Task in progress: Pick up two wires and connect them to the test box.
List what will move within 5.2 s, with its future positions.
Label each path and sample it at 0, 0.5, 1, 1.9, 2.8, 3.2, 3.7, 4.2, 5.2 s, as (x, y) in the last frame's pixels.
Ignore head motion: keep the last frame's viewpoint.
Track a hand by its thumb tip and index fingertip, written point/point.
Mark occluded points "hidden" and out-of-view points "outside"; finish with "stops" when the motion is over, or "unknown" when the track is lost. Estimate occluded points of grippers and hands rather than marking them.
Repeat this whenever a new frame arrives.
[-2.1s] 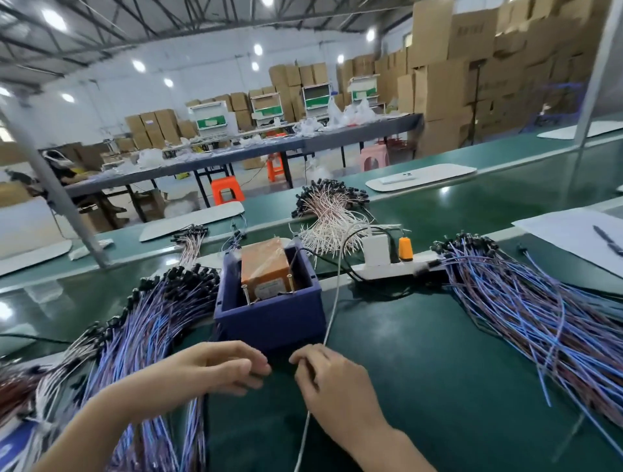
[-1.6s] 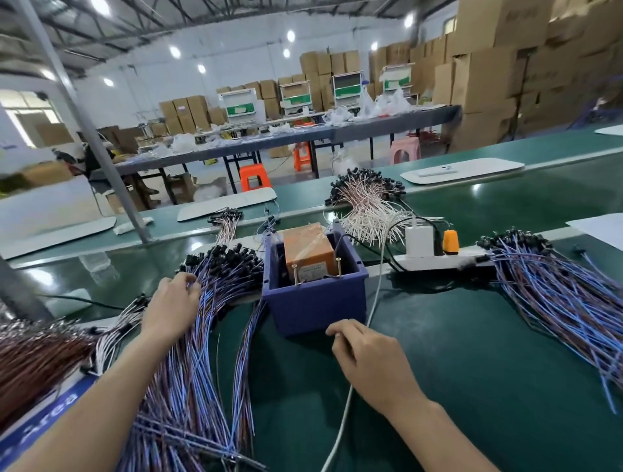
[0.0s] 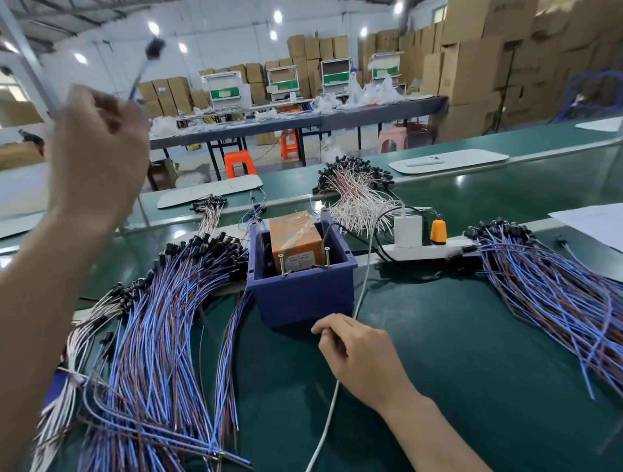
blue and brown wire with small bulb: hidden (335, 284) (340, 309) (324, 367) (316, 382) (314, 376) (303, 391) (291, 377) (294, 379)
right hand: (324, 329)/(313, 331) (324, 329)/(312, 302) (348, 297)/(330, 299) (342, 306)/(327, 313) (314, 331)/(311, 313) (329, 325)/(319, 306) (344, 307)/(329, 301) stops

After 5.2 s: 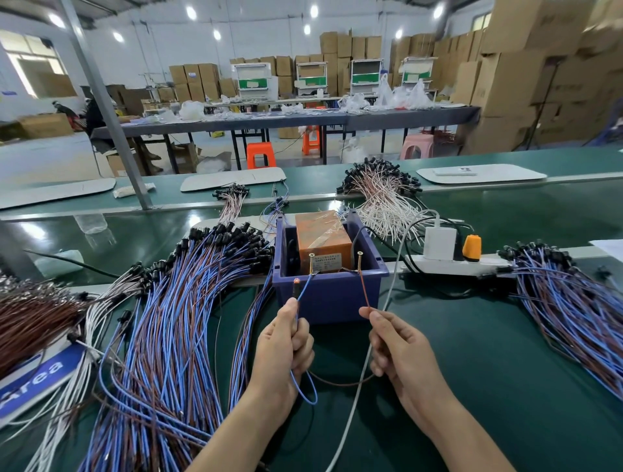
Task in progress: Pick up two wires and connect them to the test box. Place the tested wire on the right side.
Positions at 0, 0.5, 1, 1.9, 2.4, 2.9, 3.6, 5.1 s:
blue and brown wire with small bulb: (313, 385) (314, 385) (313, 385) (340, 403) (351, 405) (356, 406) (498, 308) hidden
left hand: (294, 300)/(293, 339) (293, 300)/(293, 339) (292, 300)/(292, 340) (331, 333)/(339, 358) (353, 332)/(368, 334) (350, 338)/(370, 339) (418, 250)/(432, 240) (219, 276)/(214, 277)
right hand: (370, 315)/(357, 313) (370, 315)/(356, 313) (370, 316)/(356, 314) (359, 327)/(342, 322) (362, 327)/(345, 319) (365, 328)/(352, 327) (604, 369)/(592, 372) (346, 336)/(337, 330)

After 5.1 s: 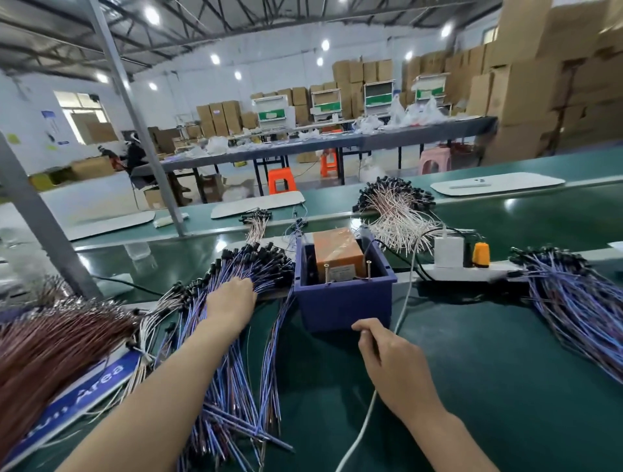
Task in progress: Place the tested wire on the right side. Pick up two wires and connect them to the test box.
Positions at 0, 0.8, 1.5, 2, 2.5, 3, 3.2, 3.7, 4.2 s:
blue and brown wire with small bulb: hidden (256, 240) (345, 364) (359, 402) (358, 402) (344, 395) (325, 379) (324, 365) (322, 365)
left hand: (249, 289)/(244, 291) (230, 232)/(252, 229) (305, 312)/(322, 310) (346, 327)/(354, 330) (348, 329)/(353, 334) (334, 320)/(332, 333) (325, 314)/(329, 323) (316, 303)/(325, 305) (320, 302)/(327, 305)
right hand: (361, 336)/(352, 331) (334, 261)/(304, 257) (400, 304)/(380, 298) (355, 333)/(347, 325) (349, 336)/(347, 330) (377, 318)/(373, 319) (381, 316)/(378, 319) (380, 303)/(377, 310) (383, 306)/(380, 311)

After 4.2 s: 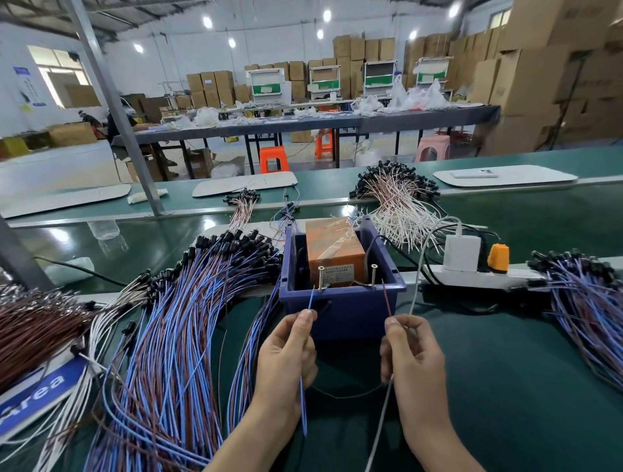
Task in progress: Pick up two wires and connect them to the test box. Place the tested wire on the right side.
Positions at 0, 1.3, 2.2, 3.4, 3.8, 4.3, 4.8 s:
blue and brown wire with small bulb: (310, 392) (310, 395) (321, 406) outside (609, 346) hidden hidden
left hand: (311, 315)/(319, 317) (315, 314)/(327, 318) (343, 324)/(345, 335) (611, 226)/outside (554, 314)/(594, 323) (332, 362)/(332, 381) (206, 275)/(202, 277)
right hand: (389, 320)/(384, 326) (384, 322)/(379, 328) (381, 338)/(379, 346) outside (579, 392)/(564, 369) (399, 342)/(389, 339) (409, 344)/(393, 338)

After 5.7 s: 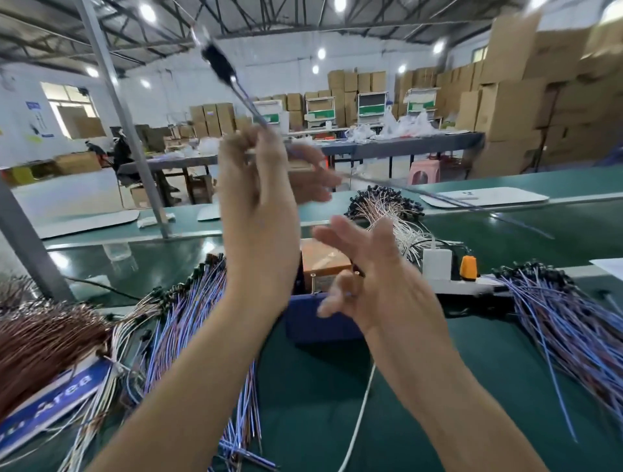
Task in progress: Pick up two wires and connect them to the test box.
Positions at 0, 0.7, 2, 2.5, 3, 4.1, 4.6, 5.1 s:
blue and brown wire with small bulb: (355, 177) (338, 379) (348, 395) (331, 395) (323, 389) stops
left hand: (267, 133)/(283, 142) (320, 326)/(322, 321) (317, 322)/(325, 342) (317, 331)/(331, 333) (291, 314)/(296, 341) (298, 313)/(307, 338) (299, 312)/(308, 341) (302, 314)/(309, 344)
right hand: (375, 220)/(316, 225) (375, 320)/(370, 328) (370, 333)/(364, 336) (374, 327)/(368, 334) (371, 324)/(368, 332) (368, 328)/(364, 330) stops

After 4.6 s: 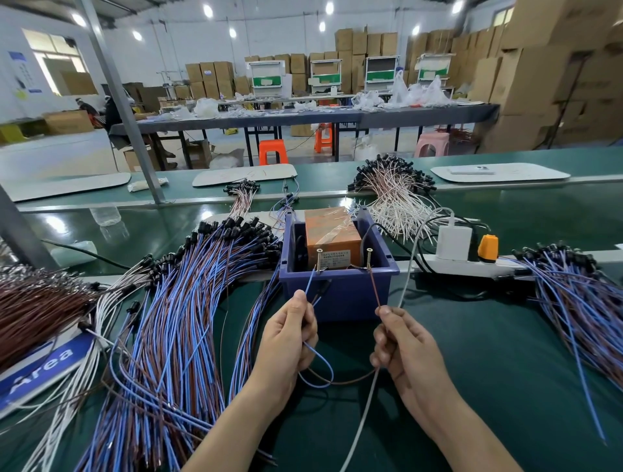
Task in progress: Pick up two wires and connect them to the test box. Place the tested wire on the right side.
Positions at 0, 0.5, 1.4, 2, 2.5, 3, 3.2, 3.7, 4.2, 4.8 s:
blue and brown wire with small bulb: (327, 381) (328, 382) (329, 384) (341, 396) (400, 341) (502, 354) (568, 308) outside (544, 332) (544, 332)
left hand: (302, 292)/(312, 324) (304, 294)/(312, 328) (307, 295)/(313, 328) (342, 323)/(360, 339) (417, 304)/(439, 293) (514, 258)/(564, 259) (543, 225)/(587, 226) (587, 231)/(590, 219) (572, 278)/(597, 285) (264, 260)/(274, 270)
right hand: (377, 313)/(374, 316) (377, 310)/(377, 315) (379, 312)/(375, 315) (374, 329)/(362, 330) (420, 315)/(401, 308) outside outside outside outside/(607, 351) (375, 322)/(359, 312)

